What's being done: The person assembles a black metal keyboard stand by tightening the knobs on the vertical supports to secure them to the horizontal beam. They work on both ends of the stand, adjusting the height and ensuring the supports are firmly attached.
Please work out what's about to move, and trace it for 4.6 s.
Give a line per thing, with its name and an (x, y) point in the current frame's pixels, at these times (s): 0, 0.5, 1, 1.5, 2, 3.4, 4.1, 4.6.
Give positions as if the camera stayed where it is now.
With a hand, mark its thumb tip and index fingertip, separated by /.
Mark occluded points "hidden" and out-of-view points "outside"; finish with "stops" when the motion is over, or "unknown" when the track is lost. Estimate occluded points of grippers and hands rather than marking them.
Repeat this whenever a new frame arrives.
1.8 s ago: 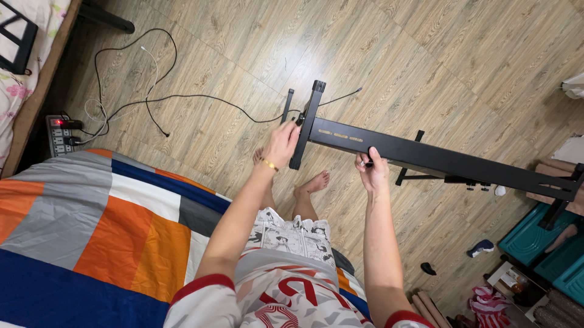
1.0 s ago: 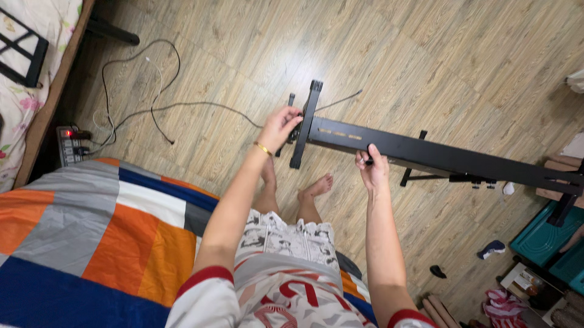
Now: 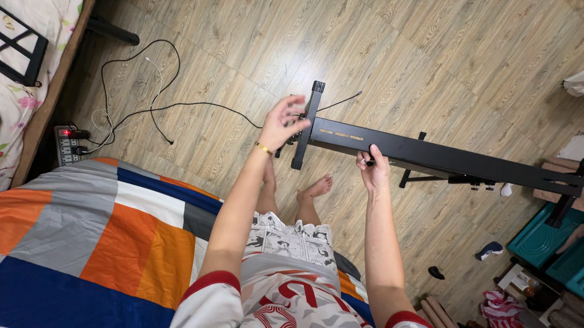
left hand: (303, 119)/(301, 105) (302, 111)/(295, 104) (301, 114)/(301, 104) (302, 122)/(302, 110) (301, 125)/(299, 110) (287, 105)/(286, 110) (302, 123)/(302, 114) (301, 122)/(303, 112)

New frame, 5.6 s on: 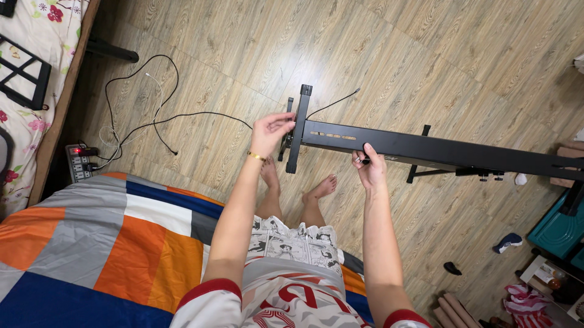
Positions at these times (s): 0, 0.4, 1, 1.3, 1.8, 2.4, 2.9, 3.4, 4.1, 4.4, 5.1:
left hand: (292, 123)/(293, 114) (292, 120)/(290, 112) (293, 125)/(292, 115) (288, 118)/(285, 111) (279, 109)/(279, 116) (293, 122)/(292, 113) (292, 118)/(293, 118) (283, 115)/(287, 123) (292, 121)/(291, 112) (284, 113)/(285, 113) (290, 115)/(287, 116)

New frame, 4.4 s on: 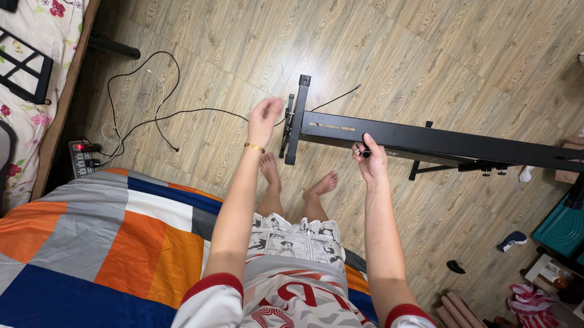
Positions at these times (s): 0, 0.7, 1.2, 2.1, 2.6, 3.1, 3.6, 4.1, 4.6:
left hand: (282, 104)/(284, 105) (289, 106)/(286, 108) (286, 109)/(286, 110) (282, 109)/(284, 115) (279, 103)/(281, 111) (282, 106)/(284, 104) (286, 105)/(283, 105) (294, 112)/(291, 106) (285, 111)/(290, 107)

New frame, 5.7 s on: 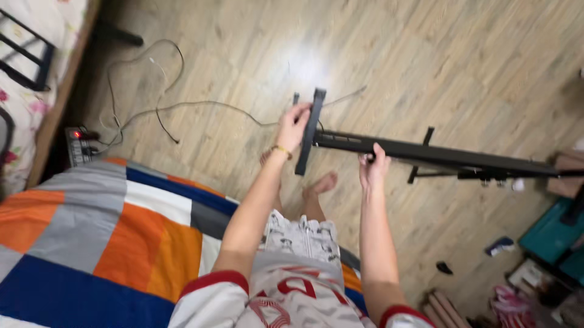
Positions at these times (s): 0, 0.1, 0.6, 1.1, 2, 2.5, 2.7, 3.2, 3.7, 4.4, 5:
left hand: (307, 115)/(309, 110) (303, 114)/(305, 111) (305, 148)/(300, 135) (298, 146)/(298, 136) (292, 150)/(293, 133) (293, 145)/(291, 137) (291, 126)/(288, 148) (294, 140)/(294, 135) (294, 145)/(294, 135) (291, 136)/(287, 147) (290, 131)/(289, 135)
right hand: (377, 145)/(377, 151) (377, 147)/(379, 148) (376, 152)/(376, 156) (375, 151)/(374, 155) (375, 151)/(374, 154) (369, 152)/(368, 152) (369, 153)/(369, 152) (370, 150)/(368, 151) stops

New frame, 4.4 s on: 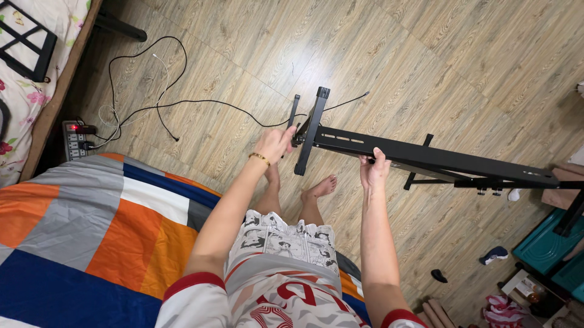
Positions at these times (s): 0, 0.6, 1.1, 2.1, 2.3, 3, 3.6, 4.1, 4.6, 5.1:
long black slotted metal beam: (434, 159) (433, 158) (434, 160) (436, 162) (437, 164) (434, 177) (435, 177) (436, 173) (437, 170) (437, 167)
left hand: (296, 133)/(291, 144) (295, 127)/(293, 132) (296, 128)/(294, 142) (299, 146)/(303, 135) (299, 138)/(297, 139) (299, 140)/(296, 136) (301, 132)/(296, 142) (301, 146)/(303, 137) (295, 144)/(299, 133) (293, 132)/(291, 128)

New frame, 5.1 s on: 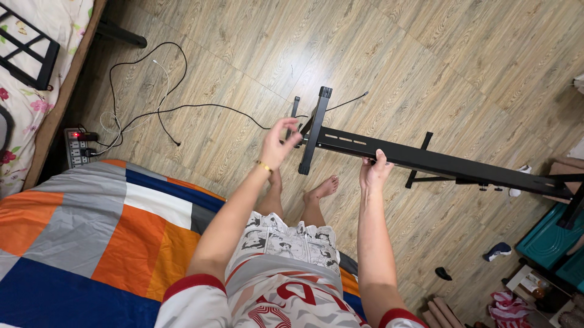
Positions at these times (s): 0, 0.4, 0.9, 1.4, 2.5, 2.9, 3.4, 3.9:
long black slotted metal beam: (440, 163) (439, 166) (435, 167) (437, 166) (414, 160) (379, 80) (118, 42) outside
black screw knob: hidden hidden hidden hidden (267, 154) (198, 177) (67, 167) (9, 116)
black screw knob: (298, 139) (299, 140) (299, 141) (300, 141) (269, 165) (206, 182) (74, 174) (20, 120)
left hand: (296, 132)/(293, 128) (303, 128)/(300, 147) (303, 137)/(301, 140) (302, 142)/(305, 129) (264, 144)/(274, 154) (191, 172)/(205, 181) (52, 161)/(67, 164) outside
right hand: (379, 149)/(380, 150) (379, 151)/(380, 151) (378, 152)/(378, 153) (378, 151)/(377, 153) (403, 170)/(393, 160) (311, 145)/(314, 135) (123, 95)/(126, 101) (3, 0)/(11, 6)

